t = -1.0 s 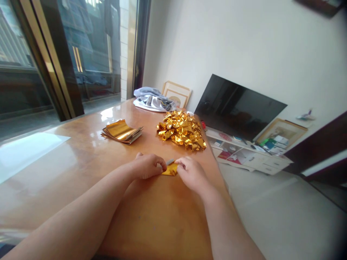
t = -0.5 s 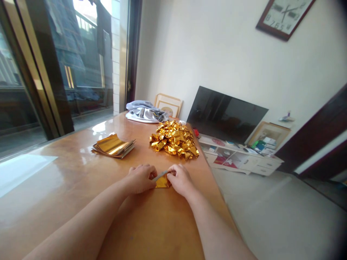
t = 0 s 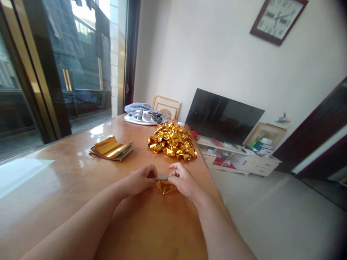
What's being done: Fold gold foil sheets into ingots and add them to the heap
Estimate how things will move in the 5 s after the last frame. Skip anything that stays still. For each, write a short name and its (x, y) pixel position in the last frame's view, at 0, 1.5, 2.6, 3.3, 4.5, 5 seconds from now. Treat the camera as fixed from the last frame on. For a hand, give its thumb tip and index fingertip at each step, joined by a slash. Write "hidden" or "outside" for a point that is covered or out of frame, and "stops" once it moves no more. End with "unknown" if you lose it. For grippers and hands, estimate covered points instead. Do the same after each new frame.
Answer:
left hand: (156, 182)/(154, 180) (161, 190)/(165, 192) (155, 184)/(160, 183) (156, 184)/(160, 186) (160, 184)/(161, 185) (163, 185)/(169, 185)
right hand: (170, 178)/(170, 169) (171, 182)/(172, 180) (170, 189)/(170, 192) (171, 185)/(174, 190) stops

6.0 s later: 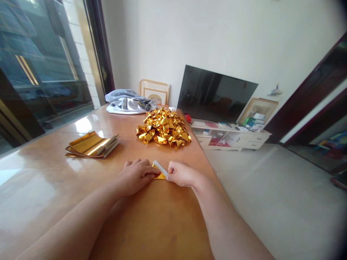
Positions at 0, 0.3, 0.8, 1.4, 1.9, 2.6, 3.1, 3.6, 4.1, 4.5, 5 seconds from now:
left hand: (156, 175)/(161, 175) (156, 175)/(160, 176) (154, 176)/(160, 178) (152, 174)/(157, 177) (147, 178)/(158, 177) (150, 177)/(157, 178) (149, 178)/(155, 176) (147, 178)/(153, 176) (148, 176)/(153, 179) (152, 175)/(155, 175) (153, 174)/(150, 164)
right hand: (169, 179)/(170, 177) (174, 179)/(172, 177) (163, 178)/(162, 180) (157, 180)/(160, 178) (156, 183)/(157, 181) (157, 181)/(161, 180) (160, 179)/(165, 178) (157, 169)/(166, 174) (166, 170)/(169, 173) (163, 170)/(166, 172) (163, 169)/(164, 170)

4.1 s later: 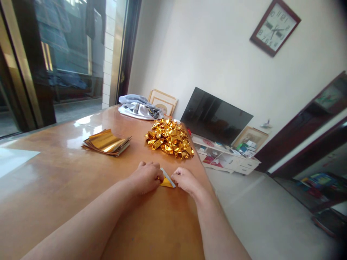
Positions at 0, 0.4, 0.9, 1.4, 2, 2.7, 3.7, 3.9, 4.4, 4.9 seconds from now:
folded gold foil sheet: (167, 180) (166, 179) (166, 176) (166, 163) (166, 167) (165, 170) (163, 171) (165, 169) (167, 169) (169, 170)
left hand: (157, 180)/(160, 185) (161, 181)/(162, 181) (161, 179)/(158, 170) (170, 173)/(171, 167) (170, 168)/(168, 171) (167, 168)/(165, 169) (162, 159)/(165, 167) (162, 162)/(164, 167) (165, 162)/(166, 171) (166, 166)/(166, 169)
right hand: (173, 178)/(175, 181) (169, 178)/(171, 180) (171, 176)/(172, 177) (175, 166)/(174, 167) (173, 168)/(172, 168) (172, 170)/(167, 164) (171, 172)/(165, 166) (173, 170)/(169, 162) (176, 165)/(173, 172) (178, 166)/(175, 170)

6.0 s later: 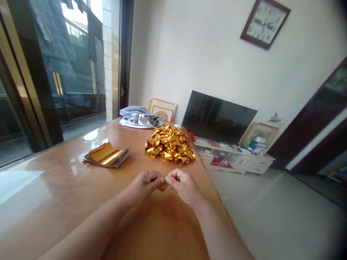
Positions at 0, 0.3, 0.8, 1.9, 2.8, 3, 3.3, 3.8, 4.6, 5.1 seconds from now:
folded gold foil sheet: (163, 185) (164, 183) (163, 188) (165, 183) (165, 181) (165, 180) (166, 176) (163, 178) (164, 187) (166, 187)
left hand: (168, 179)/(166, 188) (166, 180)/(166, 187) (167, 182)/(165, 190) (160, 178)/(160, 175) (160, 176)/(159, 181) (158, 176)/(159, 180) (153, 166)/(157, 172) (158, 172)/(158, 181) (162, 178)/(159, 184) (161, 176)/(159, 183)
right hand: (167, 177)/(169, 181) (172, 176)/(167, 179) (167, 181)/(167, 184) (172, 177)/(172, 183) (172, 175)/(172, 181) (173, 175)/(172, 180) (174, 172)/(173, 178) (172, 175)/(169, 181) (164, 180)/(165, 185) (166, 180)/(167, 185)

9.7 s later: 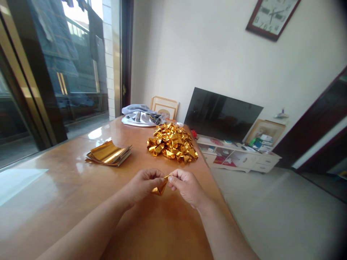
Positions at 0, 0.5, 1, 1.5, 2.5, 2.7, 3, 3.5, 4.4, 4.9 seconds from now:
folded gold foil sheet: (160, 187) (159, 186) (159, 180) (159, 182) (160, 183) (161, 182) (162, 183) (168, 183) (179, 167) (178, 166)
left hand: (168, 179)/(164, 184) (165, 178)/(161, 183) (163, 175)/(158, 181) (164, 177)/(159, 183) (165, 176)/(160, 183) (166, 177)/(160, 182) (168, 177)/(164, 182) (176, 176)/(171, 182) (167, 162)/(166, 164) (167, 164)/(167, 161)
right hand: (170, 178)/(169, 183) (169, 177)/(168, 180) (167, 175)/(167, 180) (166, 175)/(166, 178) (174, 170)/(171, 177) (175, 170)/(174, 176) (171, 173)/(171, 178) (177, 171)/(178, 177) (191, 161)/(191, 167) (189, 162)/(189, 167)

